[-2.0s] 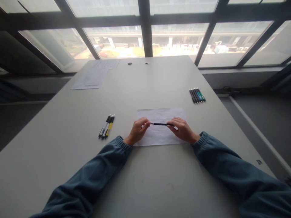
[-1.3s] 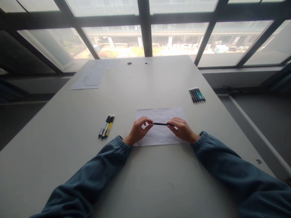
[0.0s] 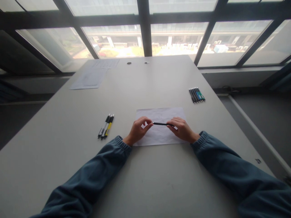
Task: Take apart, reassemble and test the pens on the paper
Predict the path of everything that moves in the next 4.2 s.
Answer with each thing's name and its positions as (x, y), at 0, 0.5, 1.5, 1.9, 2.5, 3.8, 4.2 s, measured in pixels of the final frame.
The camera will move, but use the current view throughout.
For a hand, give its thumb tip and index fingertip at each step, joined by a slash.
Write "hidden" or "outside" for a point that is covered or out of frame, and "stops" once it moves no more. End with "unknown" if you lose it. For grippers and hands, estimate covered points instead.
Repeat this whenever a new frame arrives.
black pen: (164, 124) (163, 124) (163, 125) (164, 124) (163, 125) (165, 122) (170, 119)
left hand: (153, 125)/(151, 124) (153, 124)/(152, 124) (152, 124)/(150, 126) (153, 125)/(151, 124) (151, 122)/(150, 130) (154, 127)/(154, 126) (156, 131)/(156, 129)
right hand: (168, 126)/(167, 126) (168, 126)/(166, 126) (167, 127)/(166, 127) (167, 126)/(167, 126) (167, 127)/(166, 127) (169, 121)/(170, 118) (181, 107)/(174, 114)

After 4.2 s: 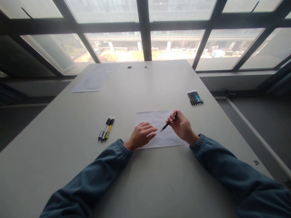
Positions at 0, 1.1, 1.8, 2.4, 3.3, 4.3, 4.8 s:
black pen: (170, 121) (176, 110) (179, 123) (179, 123) (169, 131) (164, 122) (160, 121)
white sheet of paper: (161, 129) (164, 132) (165, 135) stops
left hand: (156, 134)/(157, 132) (157, 137)/(160, 129) (158, 139)/(162, 130) (158, 139)/(162, 130) (157, 133)/(156, 133) (152, 126)/(152, 125) (148, 123)/(149, 121)
right hand: (180, 110)/(174, 116) (187, 106)/(178, 111) (170, 122)/(172, 124) (169, 122)/(172, 124) (165, 133)/(163, 131) (176, 116)/(170, 119) (171, 122)/(169, 122)

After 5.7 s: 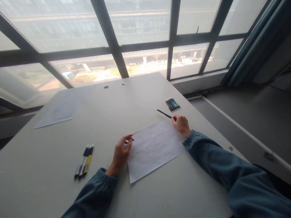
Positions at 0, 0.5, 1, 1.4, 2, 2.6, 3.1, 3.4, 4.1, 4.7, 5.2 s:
black pen: (165, 114) (166, 111) (166, 107) stops
left hand: (131, 140)/(132, 137) (134, 141)/(134, 137) (134, 142)/(135, 138) (134, 142)/(135, 138) (134, 142)/(135, 139) (133, 142)/(134, 139) (133, 142)/(134, 139) (133, 142)/(134, 138) (133, 142)/(134, 139) (134, 143)/(136, 141) (134, 143)/(137, 141)
right hand: (173, 118)/(173, 121) (172, 117)/(172, 117) (170, 114)/(170, 114) (171, 113)/(171, 114) (171, 112)/(172, 114) (181, 109)/(181, 109) (180, 109)/(180, 109) (180, 109)/(180, 109) (180, 108)/(180, 109) (160, 126)/(158, 127) (159, 132)/(157, 133)

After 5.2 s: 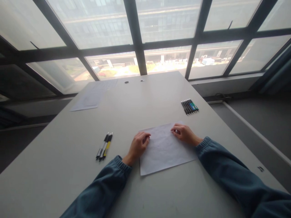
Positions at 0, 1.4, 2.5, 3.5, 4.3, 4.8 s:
yellow and black pen: (108, 146) (110, 145) (153, 136) (159, 131) stops
left hand: (148, 138)/(151, 137) (116, 136)/(114, 134) (142, 131)/(143, 132) (148, 135)/(148, 134) stops
right hand: (173, 132)/(171, 133) (174, 131)/(172, 132) (166, 136)/(162, 135) (170, 129)/(170, 128) stops

